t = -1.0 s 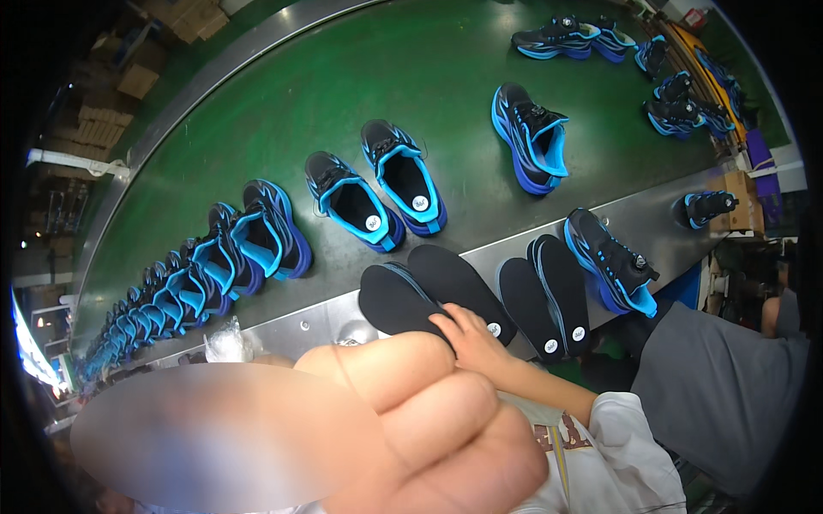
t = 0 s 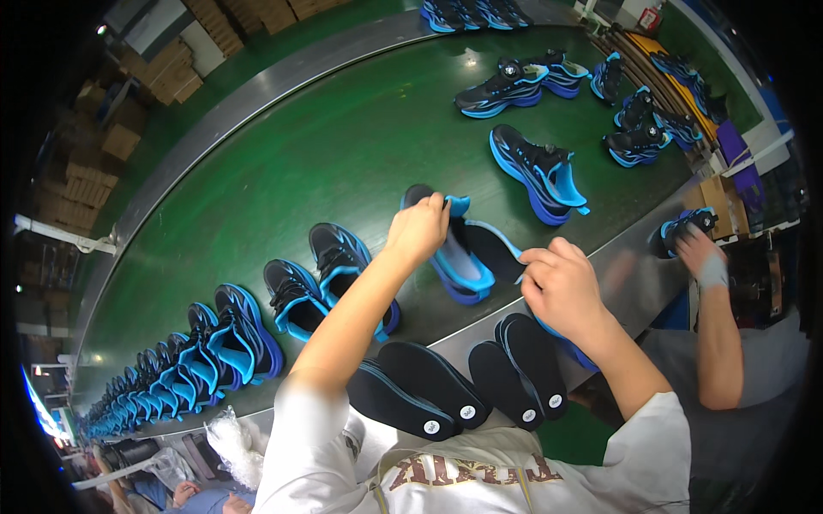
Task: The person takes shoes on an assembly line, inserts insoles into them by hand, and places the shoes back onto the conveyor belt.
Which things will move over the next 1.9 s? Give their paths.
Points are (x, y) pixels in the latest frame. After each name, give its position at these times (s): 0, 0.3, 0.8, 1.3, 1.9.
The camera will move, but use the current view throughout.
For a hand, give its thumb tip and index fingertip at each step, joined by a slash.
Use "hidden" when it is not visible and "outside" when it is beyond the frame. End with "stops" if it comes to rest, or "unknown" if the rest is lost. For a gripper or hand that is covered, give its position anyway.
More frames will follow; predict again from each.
black insole with blue edge: (495, 251) (448, 262) (445, 261) (448, 256) (454, 258)
left hand: (448, 209)/(436, 209) (426, 214)/(416, 230) (428, 226)/(409, 236) (424, 221)/(418, 239) (423, 220)/(402, 209)
right hand: (524, 279)/(528, 279) (465, 277)/(469, 277) (458, 296)/(464, 284) (455, 281)/(456, 280) (469, 287)/(475, 284)

